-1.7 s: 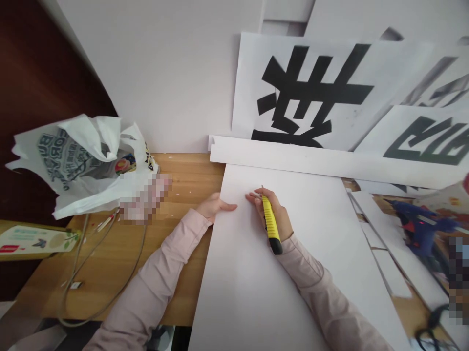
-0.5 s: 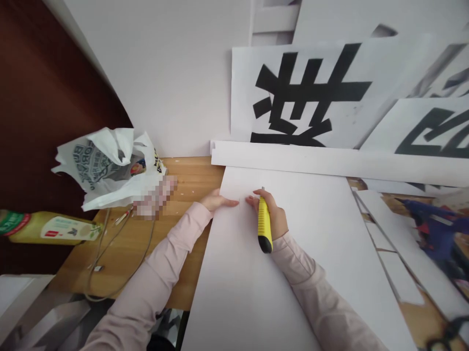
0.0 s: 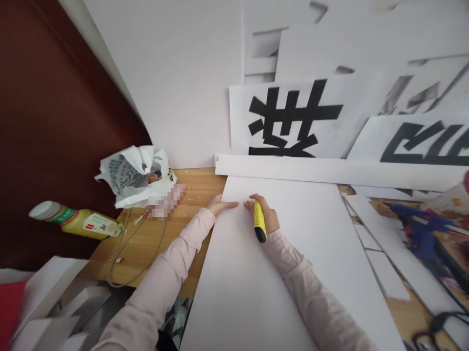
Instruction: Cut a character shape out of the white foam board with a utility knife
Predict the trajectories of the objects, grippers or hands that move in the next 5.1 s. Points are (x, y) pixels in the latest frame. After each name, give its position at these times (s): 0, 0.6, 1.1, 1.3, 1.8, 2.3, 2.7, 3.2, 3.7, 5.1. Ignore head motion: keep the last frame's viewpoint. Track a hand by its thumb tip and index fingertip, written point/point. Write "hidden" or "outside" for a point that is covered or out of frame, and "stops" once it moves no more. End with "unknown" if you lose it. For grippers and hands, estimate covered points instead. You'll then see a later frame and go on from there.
yellow utility knife: (259, 221) (328, 237) (328, 233) (325, 231) (335, 238) (301, 229) (271, 222) (266, 221) stops
right hand: (249, 203)/(250, 199) (319, 216)/(294, 210) (319, 212)/(299, 213) (307, 211)/(295, 214) (299, 217)/(292, 218) (271, 219)/(281, 219) (248, 219)/(252, 222) (246, 225)/(248, 222) (246, 229)/(248, 222) (247, 229)/(249, 225)

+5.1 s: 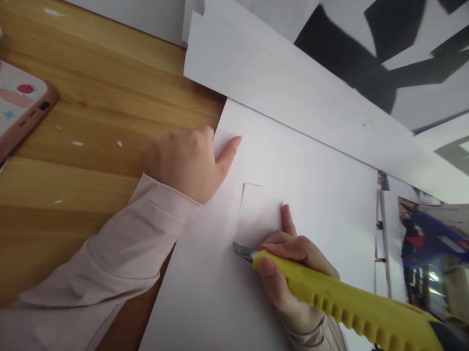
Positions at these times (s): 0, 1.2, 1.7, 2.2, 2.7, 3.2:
yellow utility knife: (344, 304) (350, 308) (353, 306) (352, 308) (355, 322) (347, 314)
right hand: (256, 257)/(268, 260) (266, 255)/(276, 260) (271, 255)/(282, 264) (274, 251)/(288, 269) (267, 267)/(276, 270) (253, 258)/(267, 262)

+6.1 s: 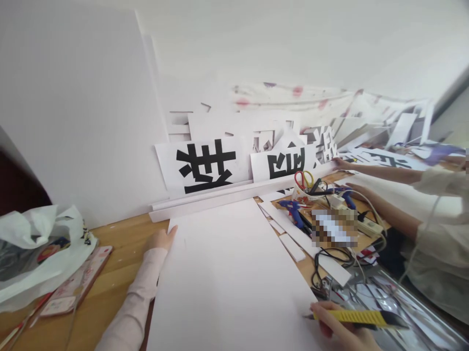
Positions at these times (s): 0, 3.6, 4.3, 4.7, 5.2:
yellow utility knife: (357, 318) hidden hidden hidden (239, 232)
left hand: (175, 226)/(169, 240) (199, 203)/(195, 194) (198, 211)/(200, 205) (196, 220)/(200, 214) (194, 220)/(200, 216)

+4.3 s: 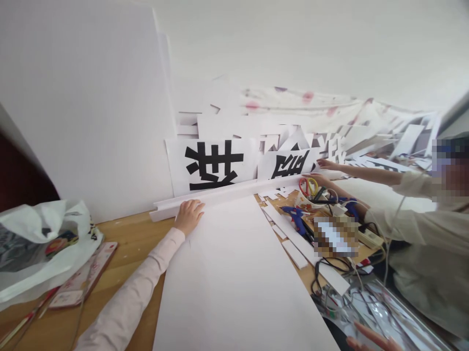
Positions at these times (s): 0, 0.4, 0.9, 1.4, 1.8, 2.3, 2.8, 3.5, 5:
yellow utility knife: hidden hidden (248, 240) (219, 223) (218, 224) (218, 224) (215, 226) (215, 229) (215, 234)
left hand: (202, 212)/(205, 206) (200, 220)/(204, 214) (198, 220)/(204, 216) (198, 216)/(201, 215) (198, 210)/(195, 220) stops

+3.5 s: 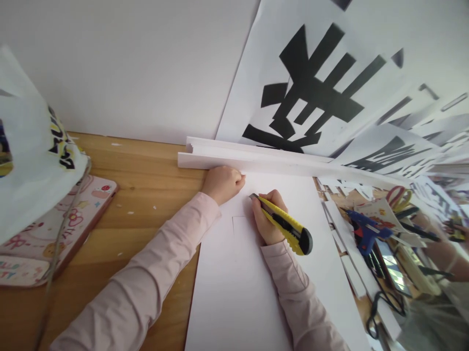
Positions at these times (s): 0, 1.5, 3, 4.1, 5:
yellow utility knife: (283, 223) (285, 235) (289, 281) (310, 318) (292, 221)
left hand: (243, 176)/(237, 188) (243, 176)/(239, 186) (243, 176)/(238, 186) (245, 174)/(235, 189) (234, 174)/(240, 176)
right hand: (256, 198)/(261, 204) (255, 206)/(262, 212) (255, 234)/(261, 241) (272, 253)/(276, 260) (264, 197)/(267, 199)

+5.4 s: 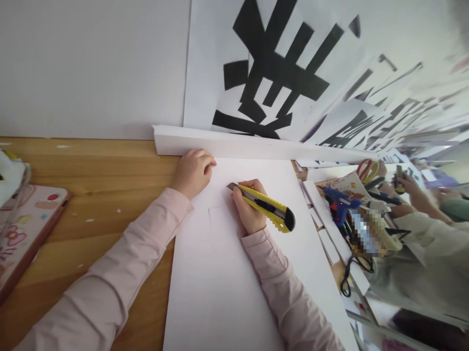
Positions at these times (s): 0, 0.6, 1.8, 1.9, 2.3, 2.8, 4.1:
yellow utility knife: (264, 205) (252, 211) (253, 210) (254, 211) (255, 218) (256, 229) (265, 284)
right hand: (236, 187)/(239, 188) (230, 190)/(234, 192) (230, 189)/(235, 194) (230, 191)/(235, 194) (230, 196)/(235, 197) (231, 204)/(235, 207) (234, 239)/(236, 240)

